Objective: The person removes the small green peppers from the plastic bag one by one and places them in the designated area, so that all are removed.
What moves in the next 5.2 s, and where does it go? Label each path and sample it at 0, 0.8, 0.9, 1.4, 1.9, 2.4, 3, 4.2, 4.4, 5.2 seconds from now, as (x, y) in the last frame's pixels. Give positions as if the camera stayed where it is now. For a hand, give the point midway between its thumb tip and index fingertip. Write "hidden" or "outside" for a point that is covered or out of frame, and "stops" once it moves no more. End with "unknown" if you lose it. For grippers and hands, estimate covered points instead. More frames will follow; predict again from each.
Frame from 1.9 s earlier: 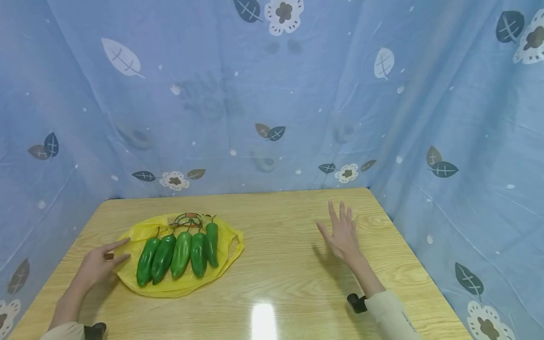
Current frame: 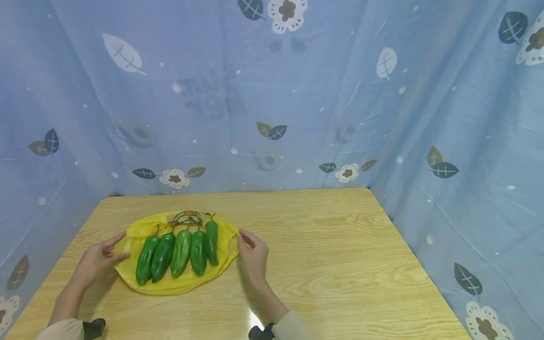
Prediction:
small dark green pepper: (211, 241) (211, 241) (211, 241) (211, 240) (211, 239) (214, 236) (217, 236) (244, 218) (252, 216) (270, 213)
right hand: (239, 235) (208, 253) (208, 253) (210, 249) (210, 248) (217, 241) (218, 242) (247, 225) (255, 225) (272, 221)

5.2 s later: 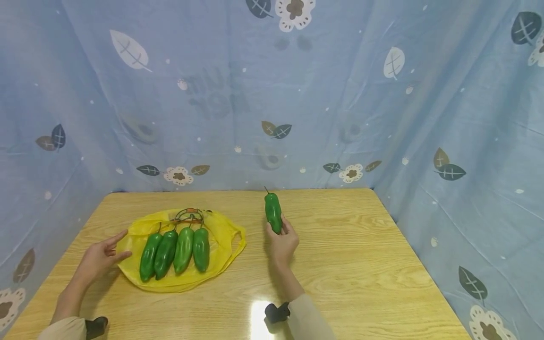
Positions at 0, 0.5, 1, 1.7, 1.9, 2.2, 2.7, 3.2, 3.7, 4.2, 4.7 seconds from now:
right hand: (275, 220) (277, 214) (274, 219) (271, 222) (271, 222) (270, 221) (272, 218) (280, 208) (279, 213) (275, 216) (270, 217)

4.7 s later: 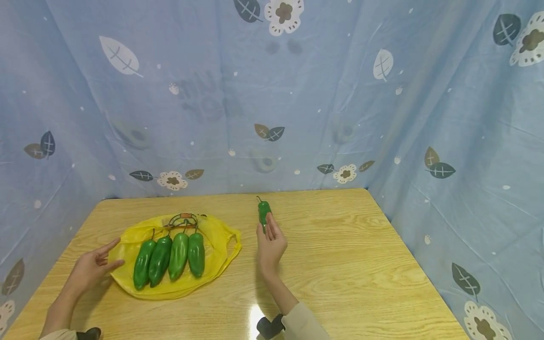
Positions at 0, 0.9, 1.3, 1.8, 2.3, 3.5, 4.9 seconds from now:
right hand: (265, 220) (244, 224) (232, 227) (220, 229) (209, 234) (193, 248) (190, 258)

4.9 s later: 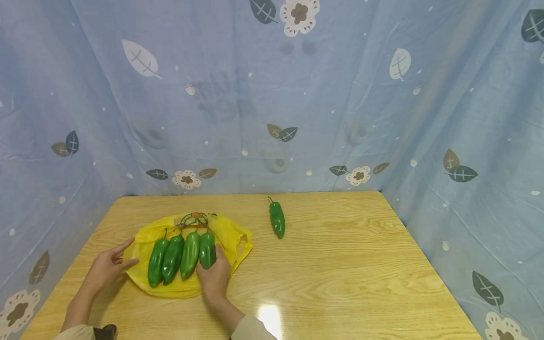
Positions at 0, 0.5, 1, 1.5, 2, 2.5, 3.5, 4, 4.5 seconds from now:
plump green pepper: (207, 250) (212, 247) (210, 245) (209, 248) (212, 250) (216, 247) (245, 230) (254, 226) (266, 222)
right hand: (203, 256) (212, 251) (211, 248) (209, 254) (212, 257) (214, 251) (245, 233) (254, 229) (267, 226)

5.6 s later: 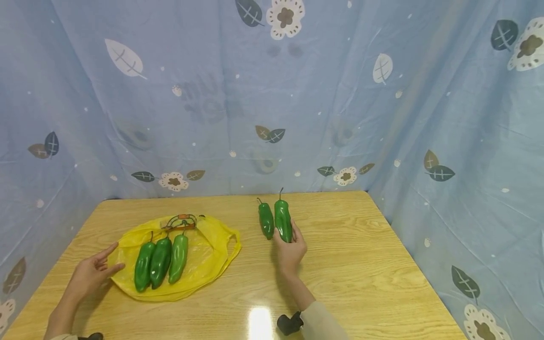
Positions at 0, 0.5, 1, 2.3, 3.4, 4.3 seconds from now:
right hand: (285, 226) (286, 225) (285, 221) (284, 221) (284, 219) (288, 215)

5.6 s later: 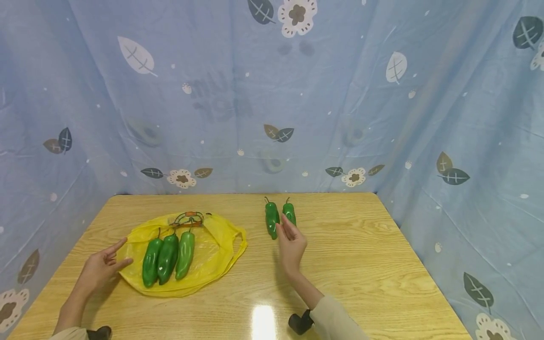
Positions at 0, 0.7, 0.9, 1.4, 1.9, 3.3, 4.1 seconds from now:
right hand: (280, 221) (255, 233) (246, 236) (230, 245) (221, 242) (186, 251) (182, 256)

